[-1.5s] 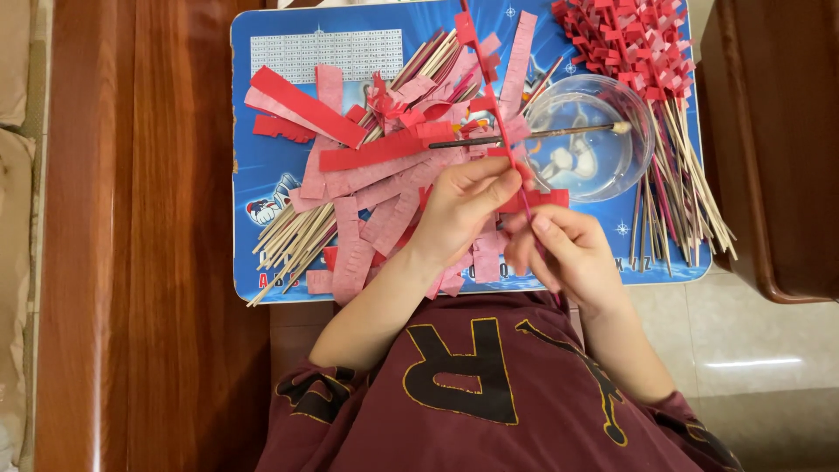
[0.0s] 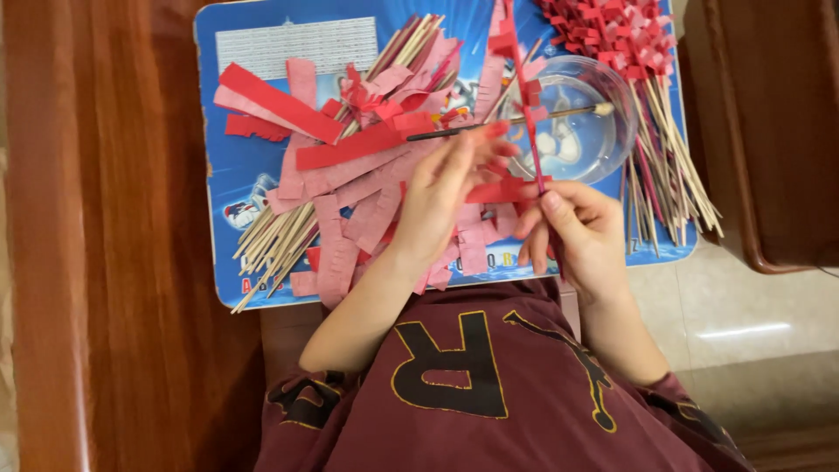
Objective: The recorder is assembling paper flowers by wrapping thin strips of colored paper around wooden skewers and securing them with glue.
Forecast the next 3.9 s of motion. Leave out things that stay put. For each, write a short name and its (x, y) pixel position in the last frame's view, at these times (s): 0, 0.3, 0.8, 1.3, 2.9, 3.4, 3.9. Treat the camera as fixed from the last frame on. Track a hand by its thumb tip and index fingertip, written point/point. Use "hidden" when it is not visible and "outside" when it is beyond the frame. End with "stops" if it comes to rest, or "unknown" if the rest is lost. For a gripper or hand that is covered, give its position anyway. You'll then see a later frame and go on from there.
red paper flower on a skewer: (530, 121) (640, 92) hidden hidden hidden hidden hidden
left hand: (469, 143)/(505, 133) (454, 146)/(484, 140) (412, 130)/(469, 114) (291, 129)/(266, 83) unknown
right hand: (554, 197)/(531, 193) (635, 149)/(637, 140) (669, 122)/(680, 111) (676, 128)/(678, 118) (605, 111)/(601, 97) (572, 117)/(566, 102) (518, 143)/(531, 99)

